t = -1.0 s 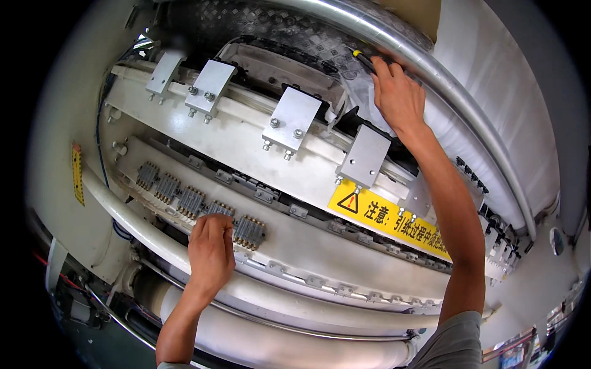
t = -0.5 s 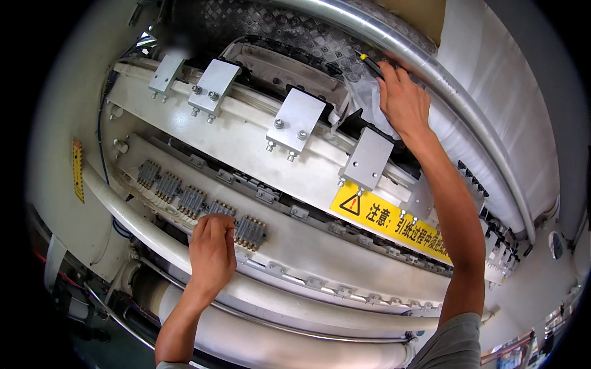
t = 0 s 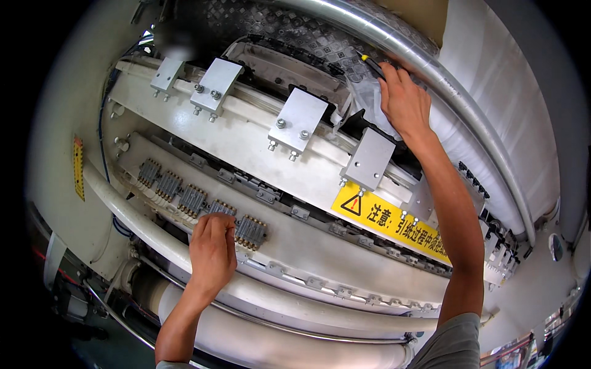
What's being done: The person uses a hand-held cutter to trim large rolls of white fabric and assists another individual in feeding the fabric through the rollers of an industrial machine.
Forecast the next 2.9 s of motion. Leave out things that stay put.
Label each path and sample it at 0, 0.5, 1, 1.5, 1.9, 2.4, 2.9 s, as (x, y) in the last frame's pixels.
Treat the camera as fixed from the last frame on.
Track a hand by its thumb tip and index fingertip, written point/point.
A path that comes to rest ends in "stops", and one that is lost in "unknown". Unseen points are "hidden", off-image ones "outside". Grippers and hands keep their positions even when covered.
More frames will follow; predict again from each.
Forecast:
yellow and black utility knife: (373, 65) (374, 77) (333, 46) (333, 48) (329, 47) (458, 206) (314, 363)
left hand: (228, 231)/(229, 226) (226, 229)/(227, 223) (226, 226)/(229, 221) (227, 229)/(230, 222) (227, 231)/(230, 223) (221, 237)/(224, 228) (247, 345)/(240, 340)
right hand: (382, 83)/(383, 67) (379, 89)/(381, 78) (356, 57)/(360, 52) (359, 50)/(362, 52) (354, 50)/(360, 50) (420, 227)/(418, 233) outside/(314, 365)

